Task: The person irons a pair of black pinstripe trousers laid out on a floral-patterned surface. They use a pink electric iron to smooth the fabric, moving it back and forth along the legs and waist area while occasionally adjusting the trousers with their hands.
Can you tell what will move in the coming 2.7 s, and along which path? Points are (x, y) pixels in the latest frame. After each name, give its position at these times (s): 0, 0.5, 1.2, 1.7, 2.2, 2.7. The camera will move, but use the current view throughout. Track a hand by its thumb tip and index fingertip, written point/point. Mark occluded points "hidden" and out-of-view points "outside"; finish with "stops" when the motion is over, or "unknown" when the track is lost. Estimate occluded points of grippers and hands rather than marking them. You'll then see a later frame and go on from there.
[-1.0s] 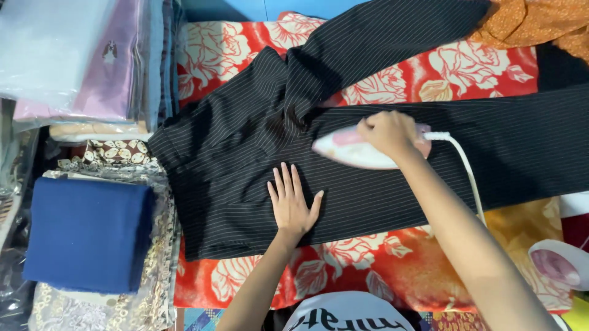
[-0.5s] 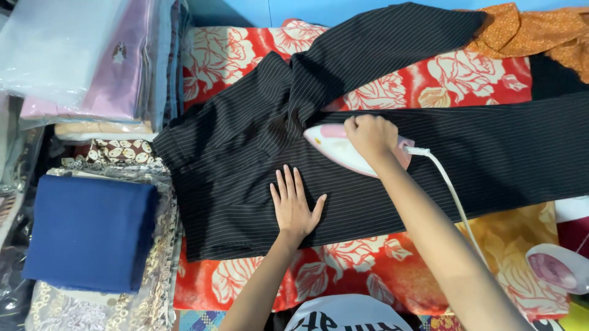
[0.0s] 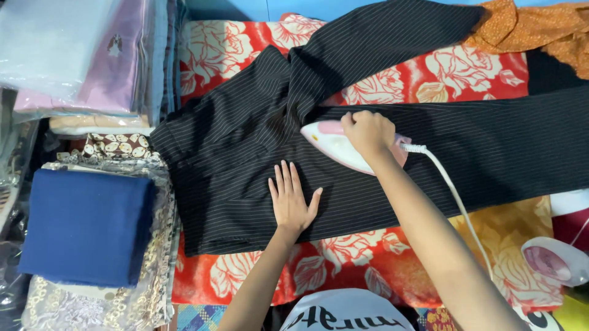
pink and white electric iron: (355, 145) (370, 157) (444, 168) (407, 136) (378, 121) (391, 166)
left hand: (321, 190)/(292, 165) (307, 191)/(303, 168) (363, 212)/(345, 180) (362, 214)/(343, 178) (364, 212)/(345, 176) (357, 204)/(337, 173)
right hand: (351, 116)/(356, 131) (365, 131)/(372, 141) (441, 150)/(449, 152) (387, 132)/(410, 126) (351, 114)/(377, 109) (367, 156)/(389, 158)

